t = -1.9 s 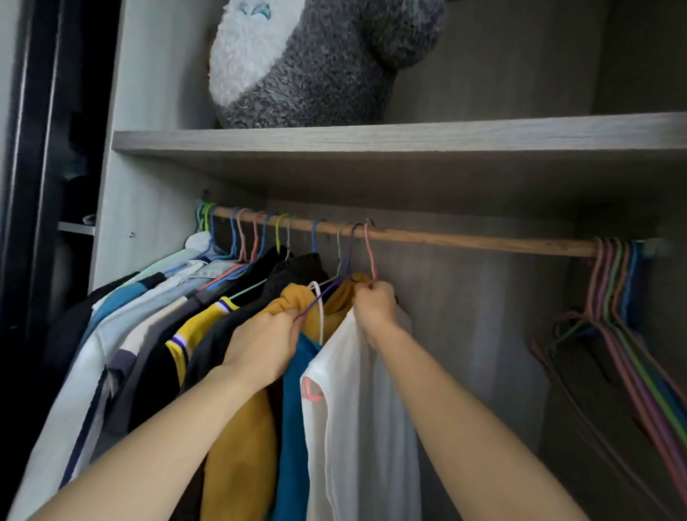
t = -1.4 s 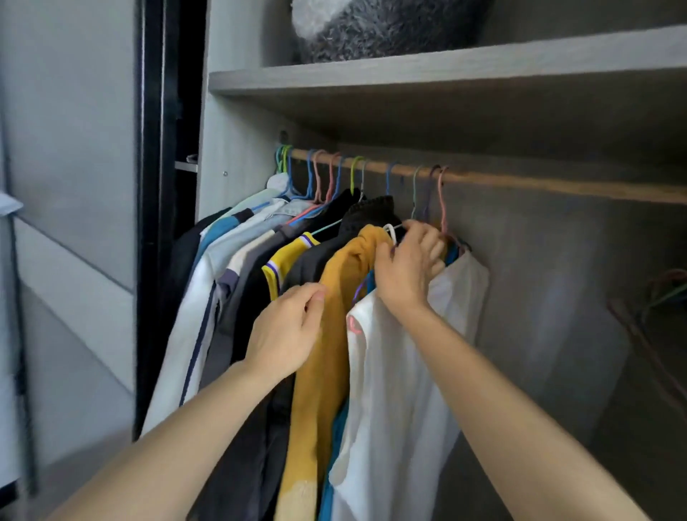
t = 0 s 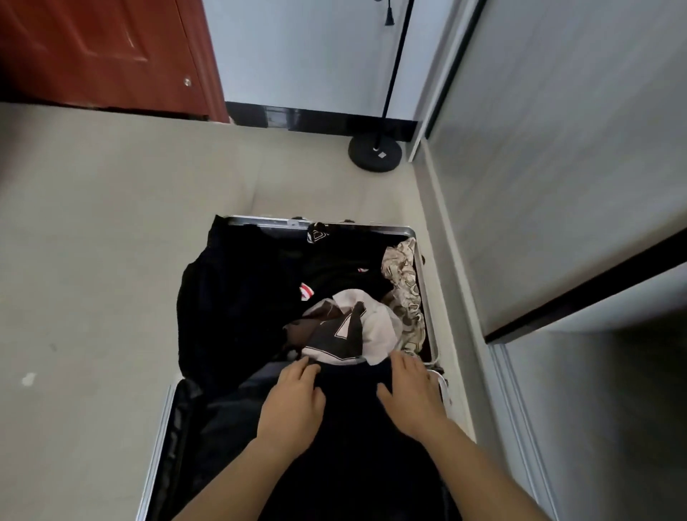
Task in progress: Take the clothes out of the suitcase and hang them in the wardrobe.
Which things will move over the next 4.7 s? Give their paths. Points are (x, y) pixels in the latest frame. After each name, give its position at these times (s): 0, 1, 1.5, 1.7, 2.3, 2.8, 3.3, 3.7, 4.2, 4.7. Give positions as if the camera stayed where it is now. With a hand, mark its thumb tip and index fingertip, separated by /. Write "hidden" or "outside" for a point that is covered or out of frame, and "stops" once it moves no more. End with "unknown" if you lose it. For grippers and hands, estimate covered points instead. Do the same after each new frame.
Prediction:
white printed T-shirt: (349, 328) (395, 273) hidden hidden hidden hidden hidden hidden hidden hidden
left hand: (320, 378)/(318, 352) (299, 196)/(319, 200) unknown
right hand: (378, 377)/(390, 348) (480, 123)/(471, 121) unknown

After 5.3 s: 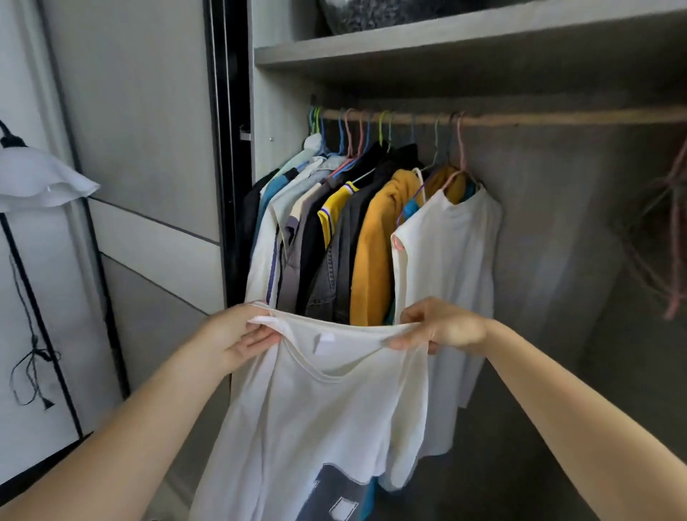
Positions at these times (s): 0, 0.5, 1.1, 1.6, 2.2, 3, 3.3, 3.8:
white printed T-shirt: (317, 419) (417, 345) (411, 327) (355, 344) (283, 453) (193, 504) (170, 509) (211, 506)
salmon pink hanger: (674, 226) (674, 226) (666, 193) (553, 234) (434, 250) (199, 355) (198, 380) (193, 361)
left hand: (269, 318)/(270, 311) (411, 218)/(406, 200) (413, 234)/(407, 238) (367, 253)/(376, 245) (272, 303)/(285, 292) (86, 325)/(82, 313) outside (41, 409)/(68, 391)
right hand: (383, 343)/(411, 345) (567, 223)/(570, 219) (652, 190)/(644, 186) (536, 218)/(535, 231) (462, 230)/(453, 256) (252, 353)/(273, 394) (233, 359)/(270, 380) (180, 350)/(222, 364)

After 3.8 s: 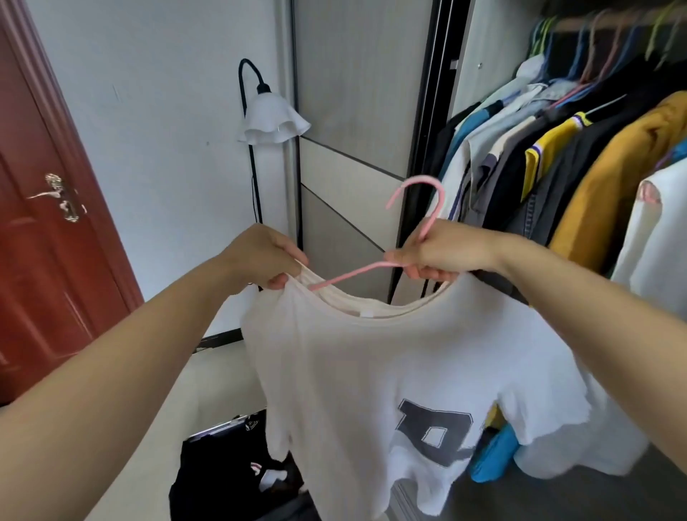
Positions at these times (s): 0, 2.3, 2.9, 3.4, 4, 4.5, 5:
white printed T-shirt: (392, 387) outside outside outside outside (591, 297) (591, 297)
salmon pink hanger: (403, 263) outside outside outside outside hidden hidden
left hand: (292, 272)/(307, 265) outside outside outside (624, 162)/(632, 158) (317, 340)/(319, 344) (240, 476)/(246, 471)
right hand: (385, 255)/(418, 277) outside outside outside outside (388, 330)/(385, 312) (303, 467)/(306, 451)

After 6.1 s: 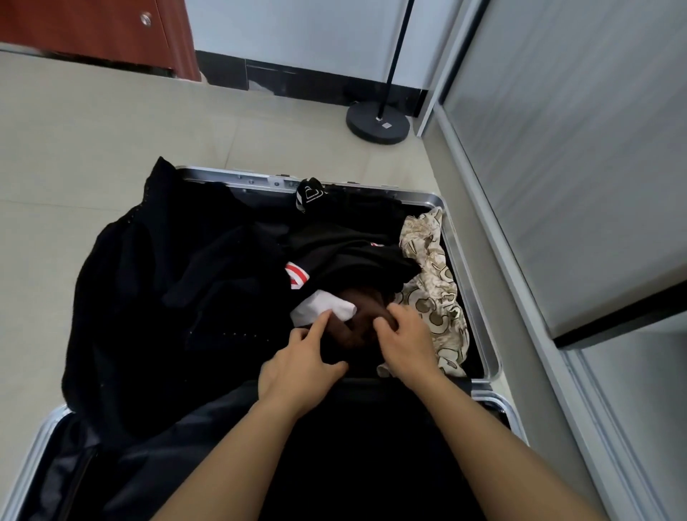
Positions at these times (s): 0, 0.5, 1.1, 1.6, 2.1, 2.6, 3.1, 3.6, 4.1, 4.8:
brown turtleneck top: (363, 317) (432, 237) hidden hidden hidden hidden hidden hidden hidden hidden
left hand: (346, 356)/(327, 302) (386, 276)/(388, 261) unknown
right hand: (378, 316)/(384, 328) (550, 103)/(492, 119) unknown

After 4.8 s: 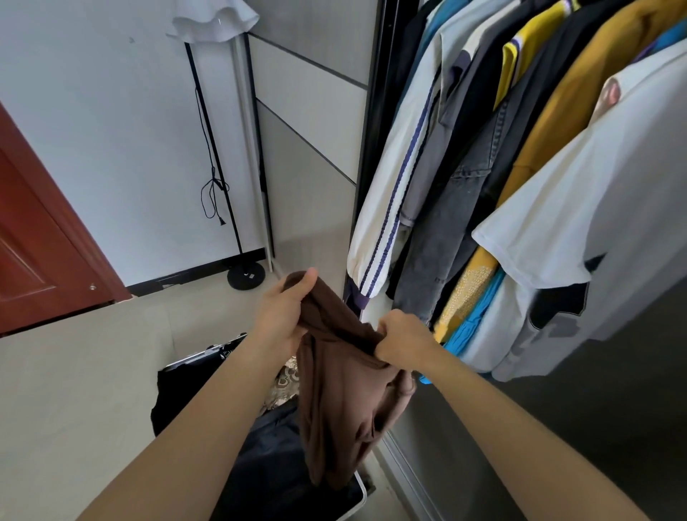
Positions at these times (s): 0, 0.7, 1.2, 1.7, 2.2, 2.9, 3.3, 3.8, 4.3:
brown turtleneck top: (343, 387) (508, 308) (649, 252) (605, 221) (566, 223) (446, 295) (389, 286) (365, 286) (377, 297)
bright magenta hanger: hidden outside hidden outside outside outside (492, 121) (420, 170) (417, 152)
left hand: (320, 277)/(320, 279) (539, 164)/(534, 164) outside outside/(669, 57) (636, 65)/(607, 81) (506, 141)/(495, 148) (387, 109)/(393, 111) (273, 152)/(270, 147) (330, 116)/(324, 134)
right hand: (387, 348)/(388, 344) (633, 254)/(631, 257) outside outside outside outside (496, 152)/(500, 183) (438, 179)/(469, 207) (392, 160)/(414, 185)

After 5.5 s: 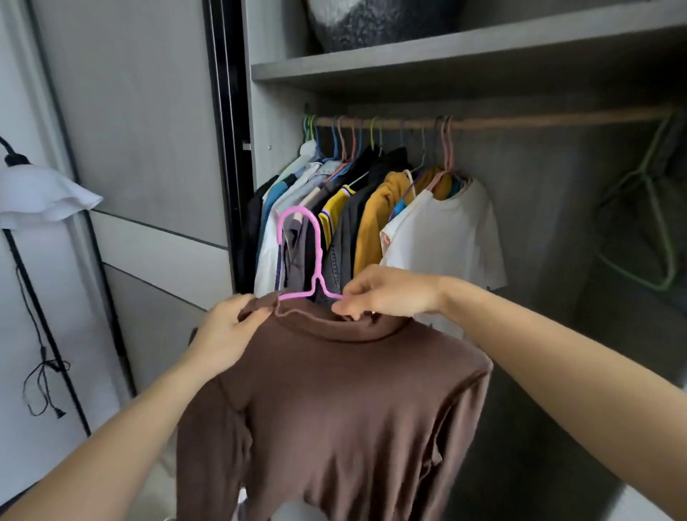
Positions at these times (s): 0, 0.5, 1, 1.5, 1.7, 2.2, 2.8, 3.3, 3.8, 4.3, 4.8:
brown turtleneck top: (333, 414) (529, 389) (518, 330) (452, 253) (450, 258) (444, 271) (423, 279) (423, 279) hidden hidden hidden
bright magenta hanger: (317, 288) (421, 232) (513, 183) (489, 144) (475, 155) (462, 169) (438, 179) hidden hidden hidden hidden
left hand: (267, 305)/(259, 324) (405, 282)/(405, 280) (480, 252)/(473, 243) (415, 208)/(409, 184) (411, 212)/(412, 196) (413, 212)/(416, 190) (237, 376)/(244, 379) outside outside outside outside

